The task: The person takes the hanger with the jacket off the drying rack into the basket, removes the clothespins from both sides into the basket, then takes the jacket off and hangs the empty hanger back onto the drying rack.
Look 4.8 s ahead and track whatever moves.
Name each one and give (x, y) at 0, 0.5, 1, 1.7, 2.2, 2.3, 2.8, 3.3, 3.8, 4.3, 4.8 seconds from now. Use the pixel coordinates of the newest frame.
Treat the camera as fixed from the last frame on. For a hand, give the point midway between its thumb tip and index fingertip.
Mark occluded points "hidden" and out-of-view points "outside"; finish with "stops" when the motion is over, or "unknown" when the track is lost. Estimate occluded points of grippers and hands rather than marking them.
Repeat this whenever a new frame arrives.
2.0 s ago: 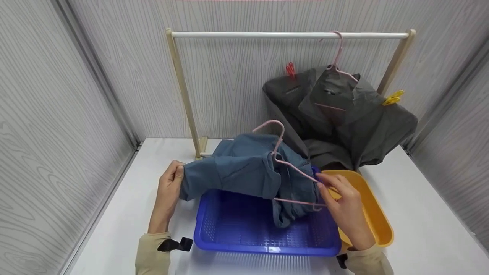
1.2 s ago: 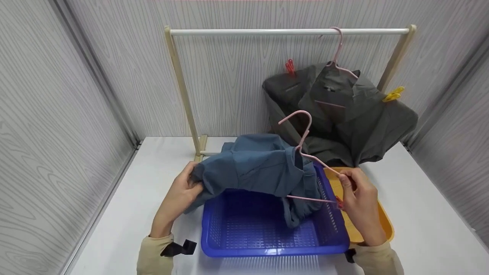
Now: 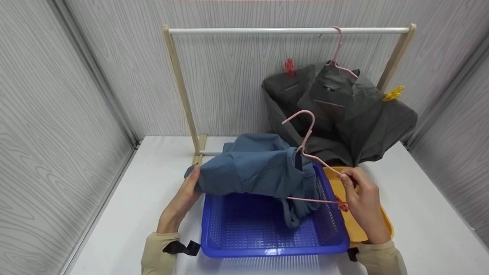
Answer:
pink wire hanger: (298, 168) (291, 178) (291, 179) (291, 179) (290, 178) (290, 178) (288, 178) (289, 178) (291, 177) stops
blue jacket: (261, 171) (260, 178) (261, 179) stops
left hand: (203, 162) (216, 176) (225, 175) (218, 181) (217, 174) (222, 173) (261, 165) (248, 170) (236, 176) (224, 178) (217, 182)

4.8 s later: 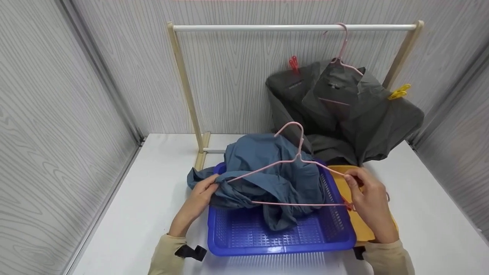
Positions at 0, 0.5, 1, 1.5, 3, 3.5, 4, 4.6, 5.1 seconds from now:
pink wire hanger: (298, 176) (305, 173) (300, 176) (306, 173) (324, 173) (330, 165) (328, 165) (328, 166) (319, 168)
left hand: (220, 179) (223, 172) (227, 180) (227, 177) (234, 180) (248, 200) (244, 203) (219, 168) (185, 124)
right hand: (341, 174) (351, 171) (349, 174) (354, 170) (379, 168) (385, 166) (382, 167) (379, 168) (368, 169)

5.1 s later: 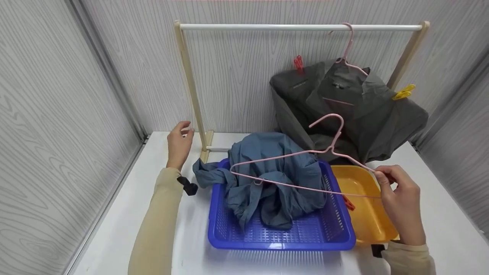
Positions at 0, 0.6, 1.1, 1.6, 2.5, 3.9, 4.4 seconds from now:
pink wire hanger: (322, 167) (310, 166) (306, 160) (300, 120) (276, 74) (264, 84) (263, 84)
left hand: (189, 122) (193, 97) (193, 97) (194, 98) (194, 97) (194, 99) (190, 106)
right hand: (372, 169) (354, 171) (352, 163) (344, 123) (317, 74) (299, 94) (305, 118)

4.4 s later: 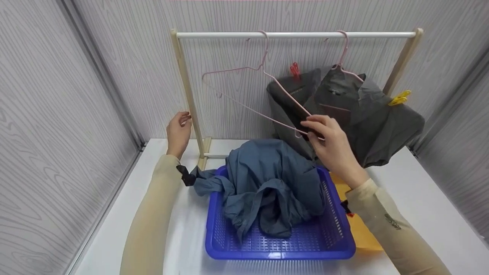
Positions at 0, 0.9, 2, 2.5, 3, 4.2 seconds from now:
left hand: (187, 113) (190, 148) (195, 170) (198, 163) (226, 171) (241, 176)
right hand: (302, 125) (311, 179) (312, 182) stops

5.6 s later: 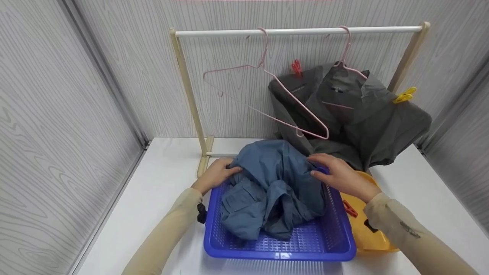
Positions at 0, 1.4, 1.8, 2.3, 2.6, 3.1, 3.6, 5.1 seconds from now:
left hand: (236, 167) (236, 152) (237, 153) (239, 155) (234, 152) (241, 162) (236, 164) (252, 207)
right hand: (305, 163) (292, 162) (295, 191) (296, 211) (296, 210) (297, 209) (300, 207) (299, 182)

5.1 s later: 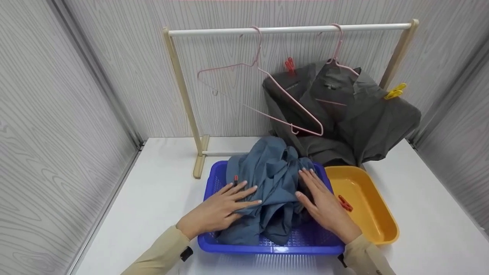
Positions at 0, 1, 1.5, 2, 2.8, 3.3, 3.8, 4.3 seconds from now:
left hand: (249, 204) (245, 183) (239, 158) (237, 165) (239, 172) (244, 189) (245, 197) (245, 193)

